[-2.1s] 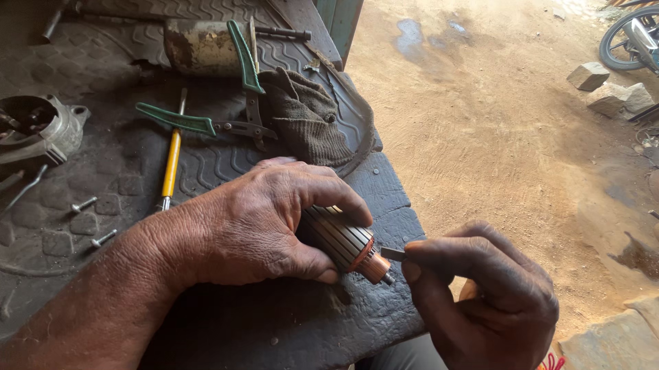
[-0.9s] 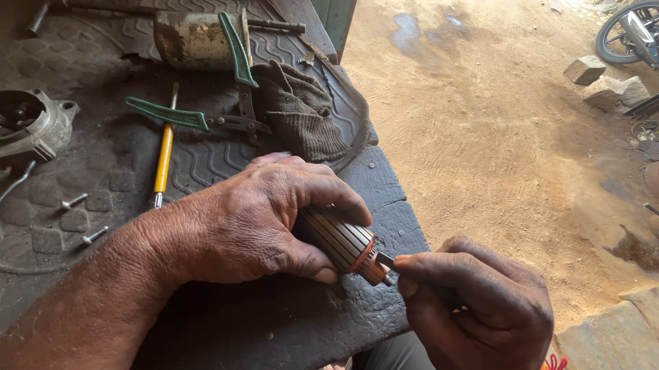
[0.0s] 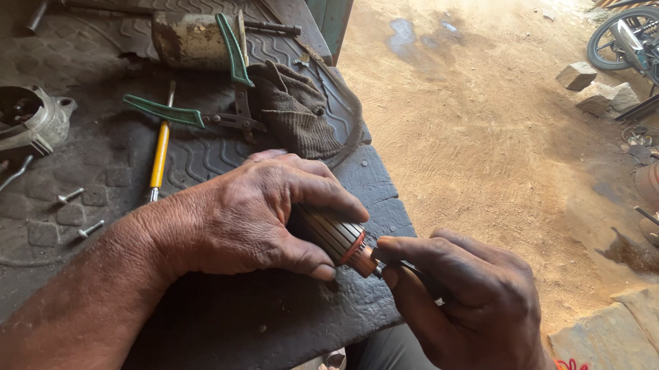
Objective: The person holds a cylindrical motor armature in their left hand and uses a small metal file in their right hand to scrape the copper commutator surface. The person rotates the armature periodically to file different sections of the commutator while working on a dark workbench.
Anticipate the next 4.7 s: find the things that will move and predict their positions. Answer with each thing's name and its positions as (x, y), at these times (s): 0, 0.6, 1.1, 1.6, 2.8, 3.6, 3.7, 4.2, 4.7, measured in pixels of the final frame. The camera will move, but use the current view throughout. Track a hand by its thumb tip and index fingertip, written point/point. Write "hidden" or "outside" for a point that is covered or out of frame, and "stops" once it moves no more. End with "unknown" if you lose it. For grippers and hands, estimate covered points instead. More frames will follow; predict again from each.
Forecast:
cylindrical motor armature: (332, 234) (331, 235) (324, 234) (323, 234) (319, 231) (317, 232) (316, 234) (313, 235) (320, 239)
small flat metal file: (396, 263) (425, 258) (380, 251) (375, 252) (458, 285) (374, 256) (372, 255) (368, 255) (375, 263)
left hand: (327, 282)/(361, 218) (327, 280)/(363, 217) (320, 280)/(359, 217) (317, 280)/(357, 217) (309, 268)/(351, 217) (312, 272)/(347, 212) (312, 272)/(344, 214) (309, 275)/(345, 216) (311, 276)/(346, 221)
right hand: (393, 270)/(385, 242) (434, 266)/(424, 246) (394, 256)/(389, 245) (391, 261)/(385, 248) (476, 293)/(477, 277) (393, 266)/(389, 257) (390, 263)/(386, 254) (385, 260)/(381, 251) (388, 279)/(388, 266)

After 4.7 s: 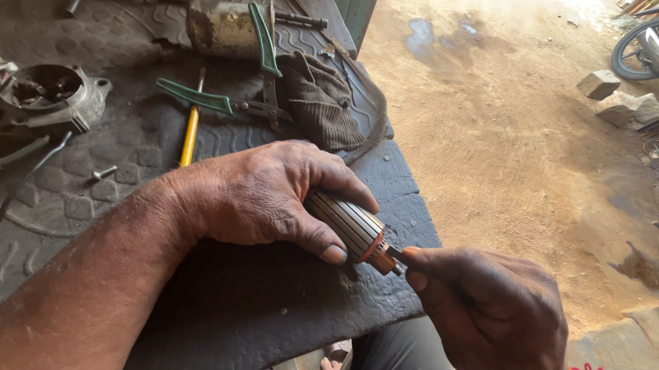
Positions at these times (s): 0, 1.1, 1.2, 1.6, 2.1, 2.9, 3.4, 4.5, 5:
cylindrical motor armature: (348, 226) (347, 205) (349, 206) (350, 205) (350, 205) (350, 205) (350, 205) (341, 219) (343, 219)
small flat metal file: (399, 255) (414, 205) (408, 207) (395, 207) (410, 206) (419, 208) (472, 209) (429, 236) (414, 244)
left hand: (338, 261)/(371, 211) (349, 249)/(363, 179) (348, 252)/(365, 172) (286, 364)/(274, 281) (321, 336)/(312, 253) (335, 342)/(324, 218) (386, 264)/(384, 157) (328, 255)/(361, 200) (323, 249)/(363, 194)
right hand: (411, 271)/(412, 258) (429, 222)/(423, 206) (422, 221)/(419, 213) (412, 214)/(409, 213) (429, 217)/(420, 213) (437, 222)/(428, 215) (469, 255)/(494, 179) (423, 237)/(422, 229) (410, 241)/(411, 229)

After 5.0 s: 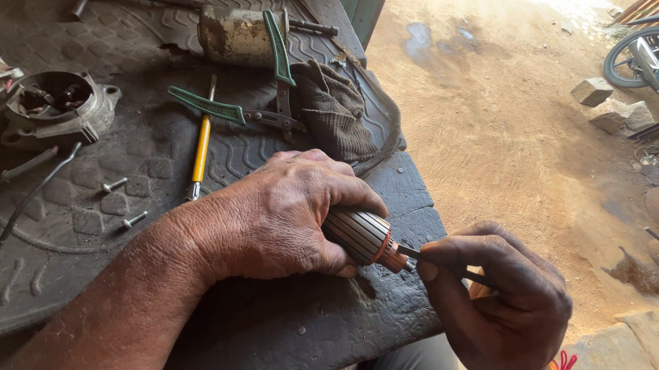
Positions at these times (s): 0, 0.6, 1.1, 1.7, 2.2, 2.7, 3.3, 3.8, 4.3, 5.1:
small flat metal file: (432, 262) (401, 256) (457, 278) (406, 252) (403, 252) (402, 255) (496, 295) (413, 250) (401, 254) (400, 261)
left hand: (341, 266)/(380, 210) (352, 288)/(382, 219) (349, 292)/(382, 222) (345, 278)/(379, 216) (345, 281)/(380, 216) (352, 288)/(382, 221) (349, 286)/(380, 227) (340, 286)/(375, 227) (341, 285)/(374, 224) (347, 295)/(380, 228)
right hand: (428, 259)/(431, 248) (412, 269)/(415, 253) (470, 292)/(470, 272) (425, 266)/(418, 249) (420, 266)/(414, 250) (418, 270)/(413, 254) (513, 304)/(516, 290) (430, 261)/(424, 246) (418, 264)/(412, 252) (414, 276)/(409, 261)

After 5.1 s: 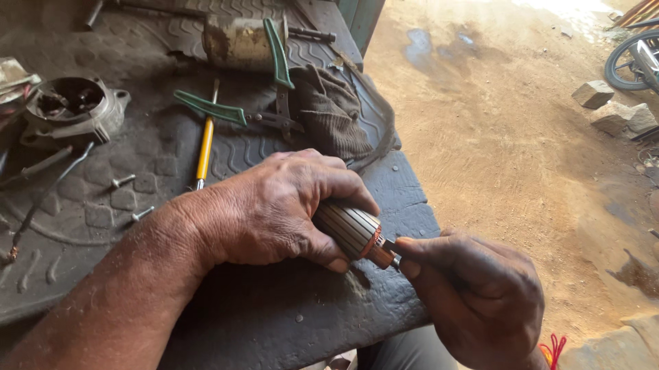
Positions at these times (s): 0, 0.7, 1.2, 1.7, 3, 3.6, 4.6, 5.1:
cylindrical motor armature: (350, 229) (358, 245) (342, 228) stops
small flat metal file: (393, 247) (415, 274) (483, 276) (399, 240) (387, 243) (408, 268) (388, 245) (385, 245)
left hand: (342, 277)/(375, 216) (343, 295)/(384, 229) (334, 278)/(368, 222) (328, 272)/(360, 210) (326, 277)/(357, 218) (329, 271)/(359, 216) (323, 277)/(354, 222) (325, 279)/(355, 221)
right hand: (406, 261)/(402, 246) (427, 292)/(432, 274) (498, 289)/(505, 273) (416, 255)/(411, 241) (407, 257)/(401, 245) (426, 290)/(426, 275) (405, 258)/(401, 246) (400, 257)/(397, 243)

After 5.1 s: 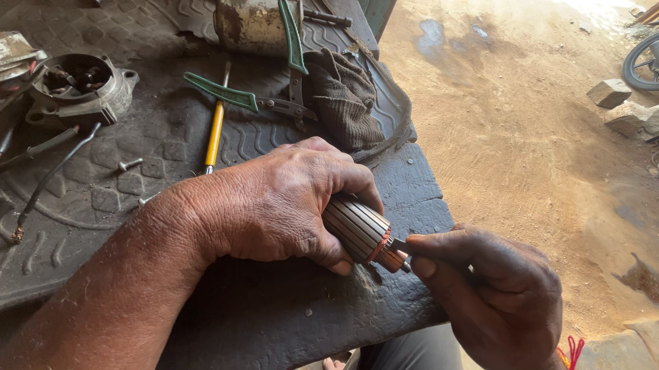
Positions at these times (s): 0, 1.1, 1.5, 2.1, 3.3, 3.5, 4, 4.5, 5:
small flat metal file: (405, 247) (411, 241) (403, 242) (399, 242) (404, 241) (401, 241) (396, 241) (393, 241) (407, 257)
left hand: (343, 280)/(374, 221) (338, 271)/(367, 214) (340, 272)/(368, 213) (338, 272)/(369, 214) (337, 272)/(363, 210) (337, 272)/(363, 210) (337, 274)/(363, 209) (339, 271)/(365, 209) (343, 282)/(373, 212)
right hand: (420, 260)/(417, 245) (428, 255)/(420, 241) (423, 256)/(416, 244) (415, 262)/(412, 244) (421, 253)/(414, 241) (419, 255)/(414, 243) (413, 255)/(407, 243) (408, 261)/(406, 245) (423, 278)/(422, 262)

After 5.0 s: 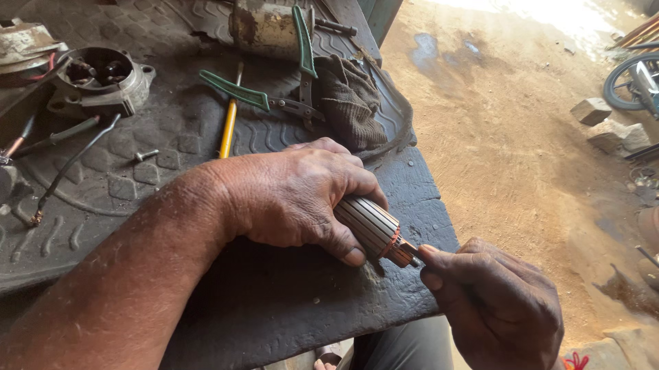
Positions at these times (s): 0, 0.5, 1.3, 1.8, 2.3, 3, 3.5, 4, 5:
cylindrical motor armature: (369, 228) (369, 209) (358, 221) (359, 220) (359, 219) (358, 218) (357, 220) (357, 219) (362, 224)
small flat metal file: (414, 252) (519, 275) (408, 239) (404, 238) (397, 234) (433, 240) (409, 237) (408, 238) (405, 243)
left hand: (356, 272)/(382, 209) (341, 250)/(362, 206) (345, 266)/(373, 208) (343, 265)/(370, 208) (345, 264)/(367, 210) (344, 266)/(374, 207) (342, 265)/(372, 207) (340, 266)/(370, 212) (351, 269)/(379, 209)
right hand: (429, 272)/(429, 256) (527, 292)/(528, 279) (428, 252)/(421, 239) (424, 250)/(420, 237) (413, 251)/(410, 235) (451, 256)/(448, 240) (427, 254)/(421, 238) (427, 254)/(421, 240) (425, 269)/(422, 250)

